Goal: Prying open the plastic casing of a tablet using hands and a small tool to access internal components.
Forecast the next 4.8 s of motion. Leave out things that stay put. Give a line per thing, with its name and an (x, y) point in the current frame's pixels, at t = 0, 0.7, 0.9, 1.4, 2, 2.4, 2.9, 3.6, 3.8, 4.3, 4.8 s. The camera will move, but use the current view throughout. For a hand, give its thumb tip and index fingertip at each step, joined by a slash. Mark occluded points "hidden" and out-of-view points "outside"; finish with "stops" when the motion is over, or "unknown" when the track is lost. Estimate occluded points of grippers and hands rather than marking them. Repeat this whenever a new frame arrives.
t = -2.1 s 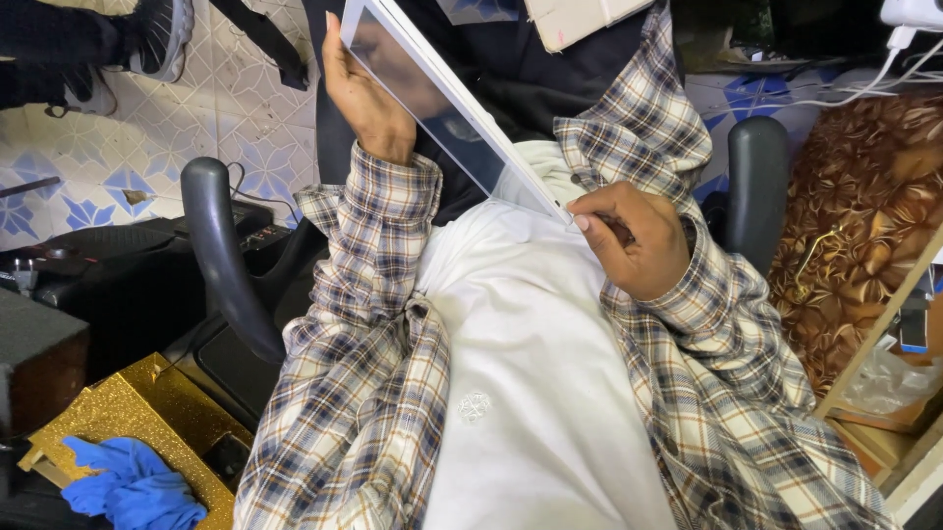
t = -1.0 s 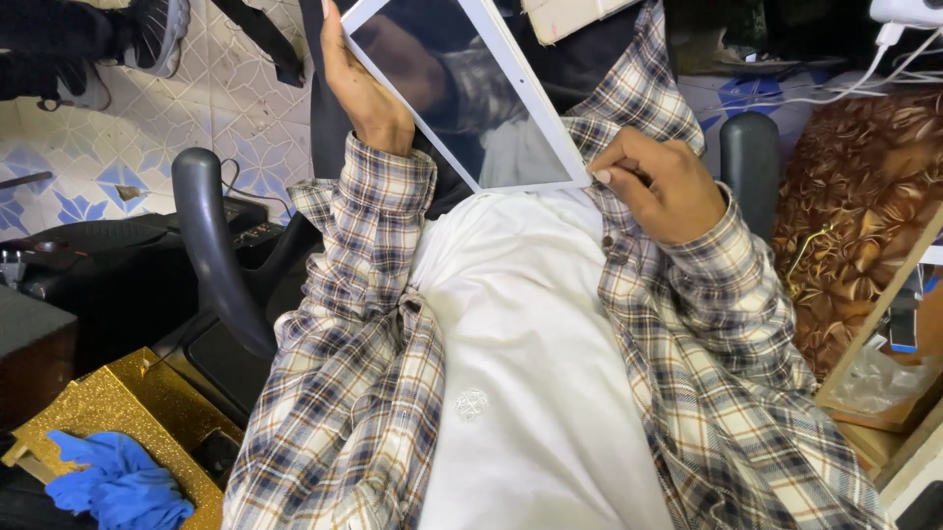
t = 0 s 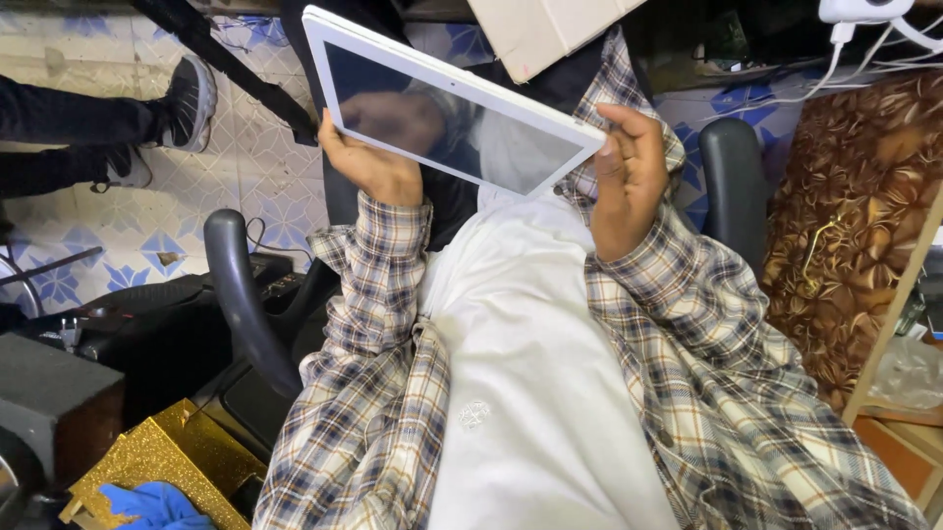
white tablet: (446, 118) (529, 155) (498, 180) (485, 190) (495, 186) (494, 183) (501, 179) (514, 171) stops
left hand: (325, 118)/(340, 104) (398, 128)/(414, 117) (386, 132)/(395, 108) (539, 225)/(534, 206) (560, 249)/(569, 197) (562, 240)/(569, 190) (568, 236)/(576, 189) (588, 239)/(593, 169) (595, 226)/(599, 159) (589, 219)/(590, 158) (592, 218)/(595, 162)
right hand: (609, 140)/(607, 108) (695, 167)/(705, 134) (654, 204)/(657, 178) (631, 223)/(633, 211) (633, 215)/(624, 209) (629, 216)/(625, 212) (639, 217)/(633, 216) (641, 187)/(655, 188) (649, 177)/(650, 172) (672, 189)/(676, 182) (672, 192)/(674, 190)

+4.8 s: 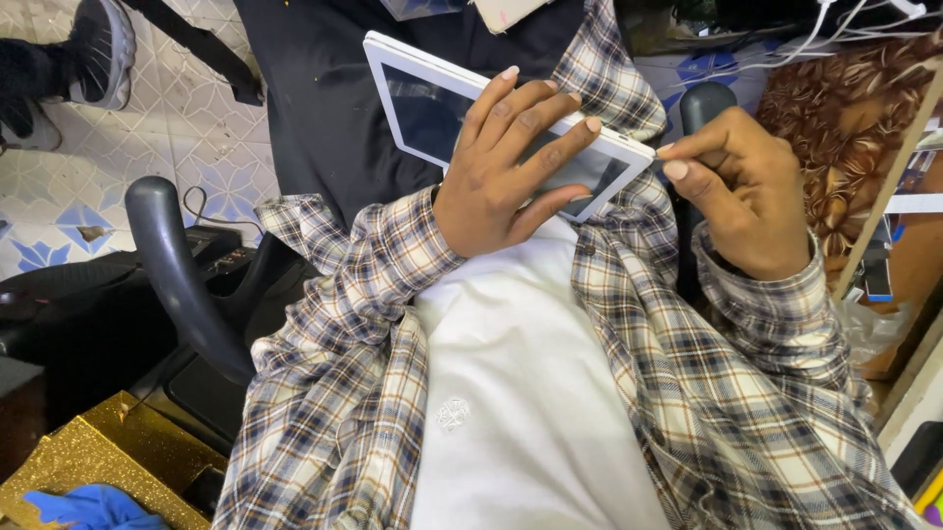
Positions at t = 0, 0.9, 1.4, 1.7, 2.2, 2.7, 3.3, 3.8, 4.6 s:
white tablet: (501, 132) (498, 148) (492, 147) (500, 165) (484, 172) (457, 155) (455, 157) (465, 155) (464, 138)
left hand: (588, 189)/(594, 125) (590, 188)/(588, 112) (569, 123)/(563, 100) (561, 164)/(563, 140) (459, 158)/(470, 141) (378, 130)/(409, 132) (426, 135)/(460, 122) (421, 135)/(458, 125) (428, 111)/(478, 66)
right hand: (671, 160)/(671, 157) (659, 125)/(662, 124) (660, 134)/(656, 128) (670, 177)/(646, 168) (627, 185)/(578, 160) (542, 154)/(524, 133) (509, 111)/(494, 113) (516, 119)/(499, 113) (503, 96)/(482, 84)

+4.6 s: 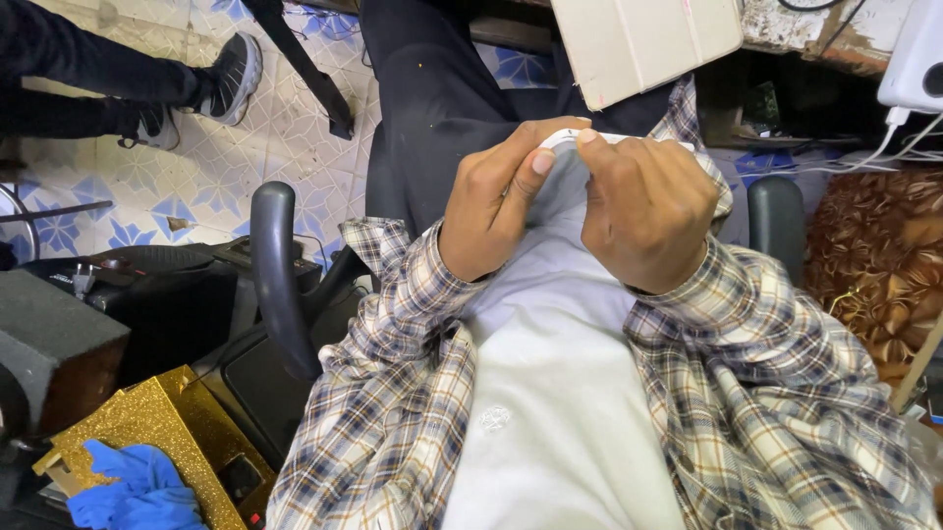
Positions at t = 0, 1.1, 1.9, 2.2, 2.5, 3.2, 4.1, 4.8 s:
left hand: (544, 153)/(584, 127) (517, 133)/(558, 147) (521, 133)/(561, 143) (522, 133)/(562, 143) (520, 131)/(566, 141) (533, 132)/(562, 145) (524, 123)/(550, 143) (531, 126)/(554, 137)
right hand: (601, 152)/(584, 141) (606, 162)/(593, 156) (595, 154)/(581, 146) (595, 151)/(584, 146) (594, 144)/(584, 142) (584, 138)/(581, 143) (597, 147)/(589, 141) (589, 129)/(586, 137)

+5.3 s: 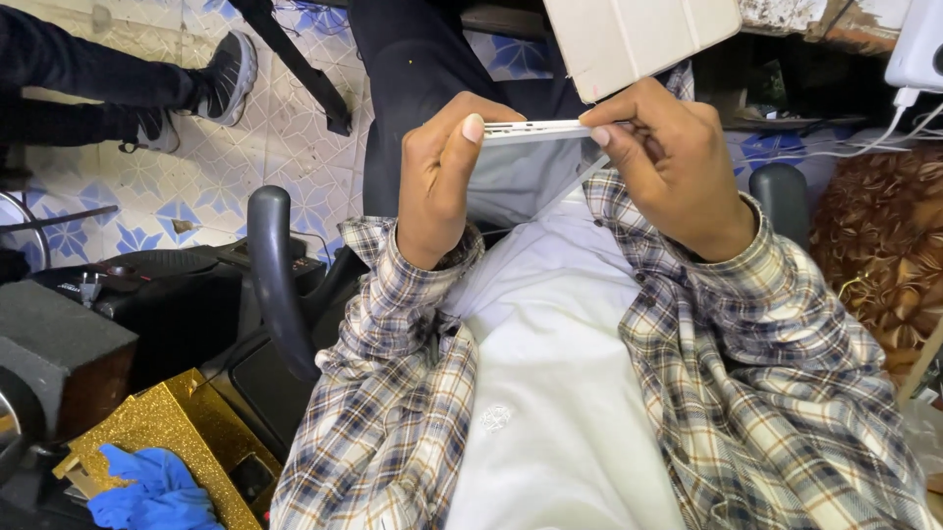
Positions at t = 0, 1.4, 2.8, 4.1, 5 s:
white tablet: (528, 174) (517, 169) (504, 167) (511, 161) (496, 162)
left hand: (476, 118)/(522, 135) (473, 106)/(518, 120) (437, 94)/(491, 112) (454, 90)/(503, 104) (412, 84)/(471, 100)
right hand: (594, 127)/(589, 124) (582, 89)/(584, 100) (610, 110)/(606, 114) (604, 98)/(602, 102) (614, 100)/(608, 102)

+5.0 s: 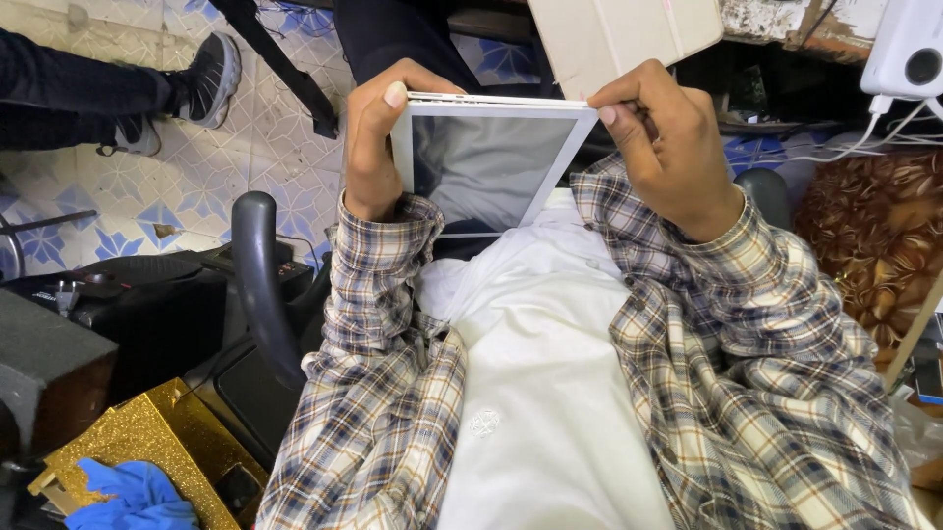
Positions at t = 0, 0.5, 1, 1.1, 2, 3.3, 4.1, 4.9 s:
white tablet: (486, 165) (489, 166) (478, 162) (483, 164) (481, 163) (464, 171) (460, 174) (468, 182)
left hand: (401, 87)/(460, 103) (418, 81)/(469, 104) (408, 78)/(461, 101) (414, 77)/(467, 103) (417, 74)/(469, 95) (370, 83)/(430, 100) (365, 74)/(428, 88) (381, 97)/(450, 106)
right hand: (603, 104)/(597, 106) (605, 85)/(602, 95) (598, 81)/(591, 83) (597, 89)/(589, 90) (617, 91)/(586, 96) (592, 120)/(585, 114) (593, 87)/(570, 89) (601, 122)/(589, 121)

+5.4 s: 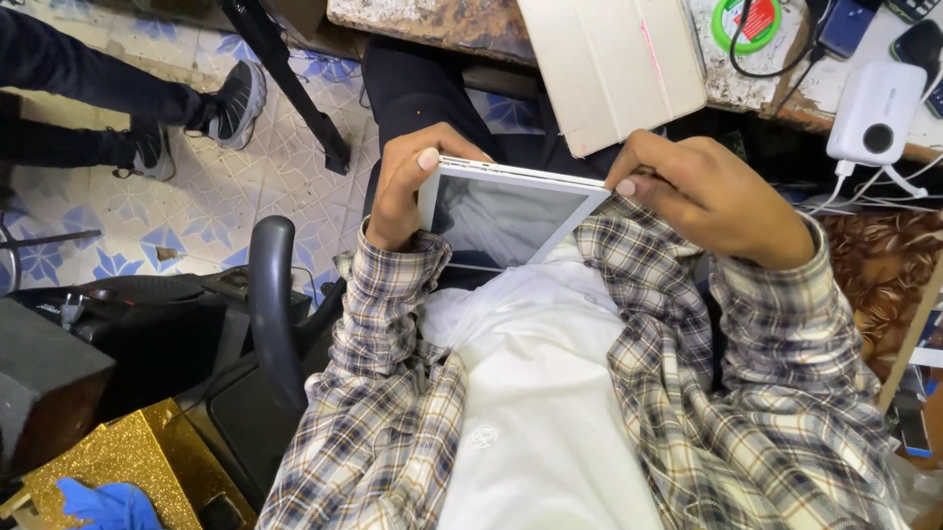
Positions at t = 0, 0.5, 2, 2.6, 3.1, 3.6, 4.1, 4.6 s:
white tablet: (501, 218) (500, 215) (498, 216) (502, 212) (503, 202) (477, 183) (463, 191) (457, 198)
beige tablet cover: (610, 53) (610, 53) (610, 53) (610, 53) (610, 53) (617, 34) (608, 33) (551, 31)
left hand: (438, 151)/(486, 168) (435, 148)/(484, 166) (444, 146)/(494, 151) (466, 148)/(503, 152) (449, 123)/(473, 138) (415, 80)/(432, 103) (401, 81)/(418, 108) (398, 85)/(413, 111)
right hand: (623, 185)/(615, 192) (619, 178)/(623, 190) (588, 167)/(584, 167) (581, 152)/(591, 163) (564, 130)/(571, 138) (633, 104)/(632, 110) (636, 122)/(633, 118) (578, 127)/(573, 121)

